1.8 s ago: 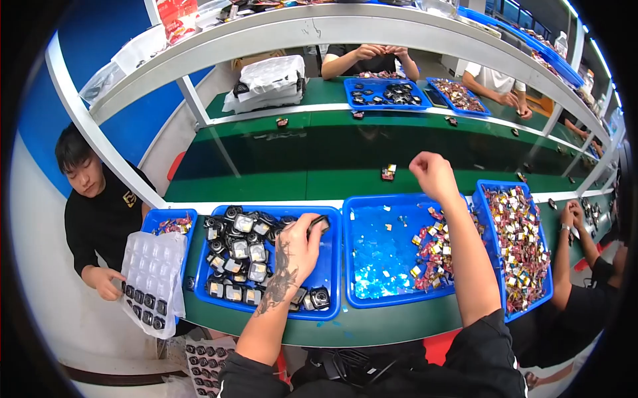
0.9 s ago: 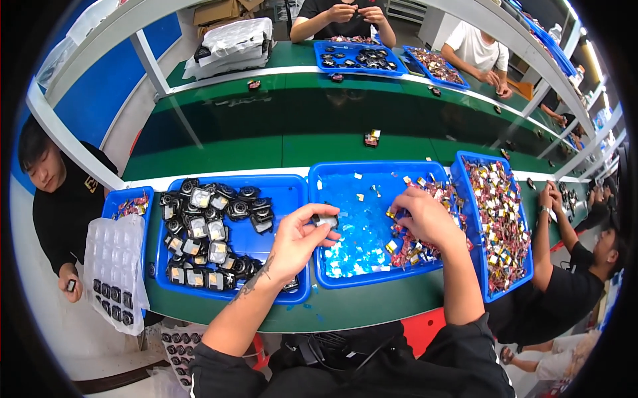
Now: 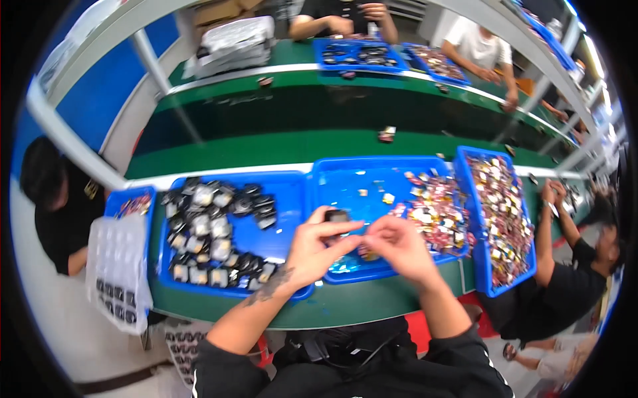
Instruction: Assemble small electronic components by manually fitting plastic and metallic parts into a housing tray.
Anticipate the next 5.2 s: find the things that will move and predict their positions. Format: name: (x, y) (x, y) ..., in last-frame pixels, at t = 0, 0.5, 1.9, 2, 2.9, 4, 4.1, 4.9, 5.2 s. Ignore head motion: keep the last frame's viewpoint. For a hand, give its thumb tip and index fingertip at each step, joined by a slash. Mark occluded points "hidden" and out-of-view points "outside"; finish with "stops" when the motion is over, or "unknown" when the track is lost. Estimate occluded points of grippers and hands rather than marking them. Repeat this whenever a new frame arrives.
black plastic watch housing: (337, 217) (311, 228) (326, 225) (326, 225) (341, 213) (348, 214) (344, 211) (356, 238) (357, 233)
red circuit board with battery: (368, 252) hidden (342, 230) (341, 228) hidden (351, 239) (348, 237) (365, 249) (364, 253)
left hand: (345, 242)/(350, 223) (322, 237)/(322, 233) (339, 238)/(339, 232) (341, 236)/(339, 231) (337, 224)/(340, 204) (338, 227)/(341, 204) (336, 225)/(338, 202) (353, 250)/(363, 244) (355, 248)/(364, 237)
right hand: (366, 240)/(366, 237) (363, 234)/(372, 205) (350, 244)/(352, 238) (368, 227)/(363, 210) (347, 225)/(347, 218) (357, 227)/(369, 219) (360, 231)/(372, 221) (370, 249)/(375, 231) (367, 244)/(375, 223)

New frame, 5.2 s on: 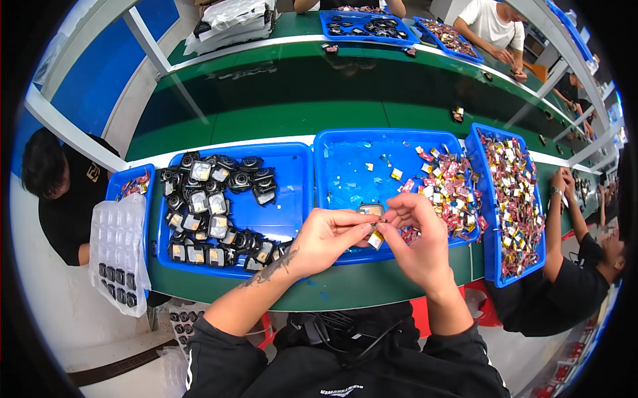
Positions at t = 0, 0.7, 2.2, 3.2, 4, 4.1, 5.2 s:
black plastic watch housing: (371, 212) (373, 210) (399, 107) stops
black plastic watch housing: hidden hidden hidden (323, 180) (353, 196) (351, 203) (329, 188)
red circuit board with battery: hidden hidden hidden hidden (377, 216) (372, 219) (361, 221)
left hand: (367, 228)/(378, 217) (368, 228)/(370, 185) unknown
right hand: (381, 225)/(391, 203) (384, 225)/(403, 199) (350, 102)/(358, 90) (338, 169)/(335, 161) (383, 209)/(384, 201) (375, 215)/(380, 211) (378, 212)/(380, 205)

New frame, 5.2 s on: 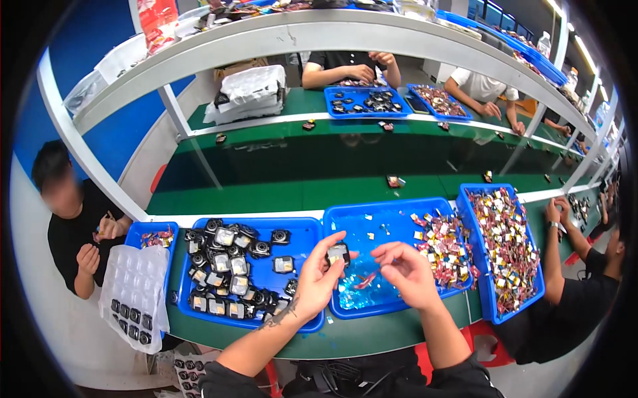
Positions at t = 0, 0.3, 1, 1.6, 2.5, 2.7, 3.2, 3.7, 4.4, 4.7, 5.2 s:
black plastic watch housing: (338, 255) (324, 279) (313, 282) (347, 270) (373, 271) (362, 264) (357, 275) (350, 281) (354, 277) (359, 276) (361, 197)
black plastic watch housing: (284, 265) (284, 265) (284, 265) (284, 265) (284, 265) (284, 265) (284, 265) (284, 265) (284, 265) (284, 265) (298, 258)
red circuit board with battery: (365, 282) (367, 287) (365, 294) (367, 289) (365, 296) (365, 285) (377, 294) (378, 300) (366, 284) (367, 283) (361, 186)
left hand: (346, 262)/(347, 240) (363, 261)/(362, 246) (356, 256)/(351, 248) (363, 280)/(368, 255) (360, 278)/(368, 260) (354, 268)/(355, 245) (367, 290)/(377, 272) (370, 293)/(378, 281) (371, 293)/(378, 269) (371, 291)/(376, 266) (291, 265)/(287, 246)
right hand: (379, 274)/(380, 267) (374, 277)/(375, 272) (376, 279)/(374, 273) (373, 274)/(373, 270) (374, 280)/(380, 277) (369, 299)/(382, 278) (386, 295)/(387, 286) (394, 290)/(397, 286) (381, 287)/(395, 268) (381, 287)/(395, 264) (368, 198)/(376, 177)

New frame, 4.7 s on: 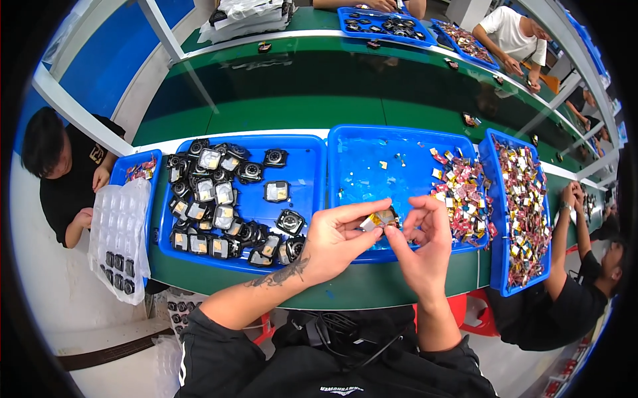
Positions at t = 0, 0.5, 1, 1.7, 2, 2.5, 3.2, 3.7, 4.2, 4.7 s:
black plastic watch housing: (385, 218) (375, 113) (473, 127) stops
black plastic watch housing: (276, 191) (292, 184) (311, 176) (358, 203) (361, 218) (349, 203) (345, 200) (368, 198) (375, 198) (379, 205)
red circuit board with battery: (373, 222) (371, 107) hidden hidden hidden hidden hidden hidden hidden hidden
red circuit board with battery: hidden hidden hidden (385, 230) (384, 233) (375, 214) (373, 209) (372, 233) (374, 231) (377, 241)
left hand: (378, 233)/(386, 202) (283, 194)/(278, 170) (320, 167)/(322, 162) (378, 238)/(381, 222) (378, 242)/(376, 231) (374, 223)/(374, 215) (370, 218)/(371, 212) (364, 212)/(368, 173) (366, 217)/(377, 181) (366, 221)/(380, 189)
right hand: (389, 229)/(409, 202) (379, 121)/(389, 99) (417, 169)/(417, 161) (392, 230)/(395, 223) (391, 232)/(389, 236) (389, 213)/(386, 200) (391, 215)/(392, 203) (379, 214)/(379, 206) (376, 211)/(380, 210) (380, 217)/(385, 213)

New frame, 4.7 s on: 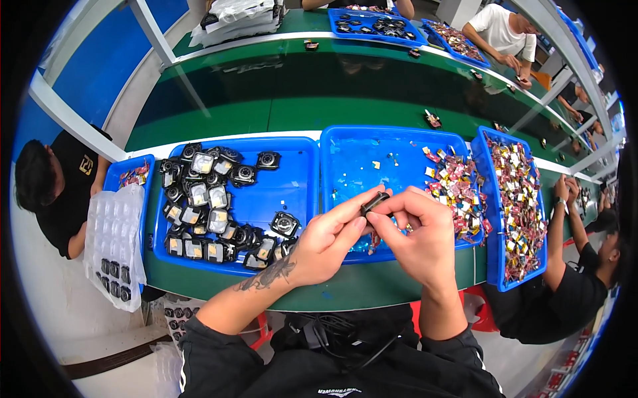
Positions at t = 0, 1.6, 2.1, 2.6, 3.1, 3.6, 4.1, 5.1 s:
black plastic watch housing: (375, 204) (381, 214) (371, 215) (369, 218) (377, 105) (415, 115) stops
black plastic watch housing: (284, 224) (284, 224) (284, 224) (284, 224) (284, 224) (281, 233) (378, 221) (364, 213)
left hand: (362, 220)/(375, 188) (372, 234)/(377, 226) (369, 234)/(379, 211) (372, 235)/(381, 200) (292, 229)/(293, 204) (285, 242)/(274, 222) (363, 236)/(367, 190) (379, 245)/(379, 231)
right hand: (376, 216)/(381, 212) (395, 233)/(398, 228) (382, 228)/(396, 209) (376, 226)/(391, 198) (376, 108)/(385, 94) (366, 147)/(368, 138) (374, 216)/(371, 204) (394, 231)/(397, 224)

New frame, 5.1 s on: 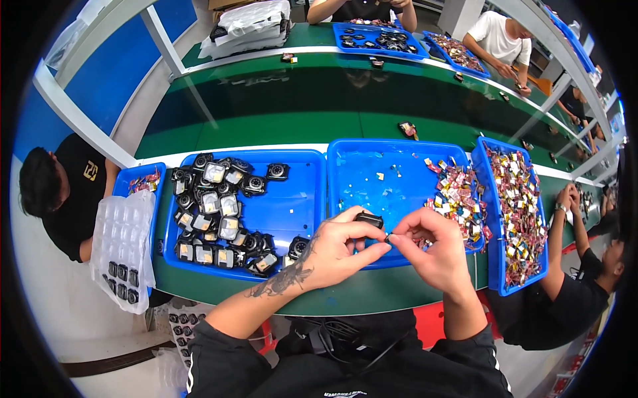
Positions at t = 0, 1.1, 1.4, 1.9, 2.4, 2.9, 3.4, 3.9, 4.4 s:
black plastic watch housing: (368, 221) (352, 218) (357, 221) (360, 229) (363, 241) (369, 238) (358, 208) (378, 211) (382, 212)
red circuit board with battery: (389, 240) (380, 225) (380, 228) (376, 235) (374, 241) (367, 260) (376, 233) (382, 240) hidden
left hand: (382, 252)/(382, 239) (375, 231)/(377, 228) (373, 233)/(377, 234) (370, 233)/(374, 234) (370, 238)/(376, 237) (359, 229)/(357, 218) (350, 210)/(352, 195) (365, 229)/(378, 205) unknown
right hand: (396, 238)/(399, 232) (402, 226)/(397, 211) (391, 227)/(389, 208) (382, 229)/(378, 213) (377, 239)/(373, 227) (370, 246)/(366, 240) (383, 229)/(382, 218) stops

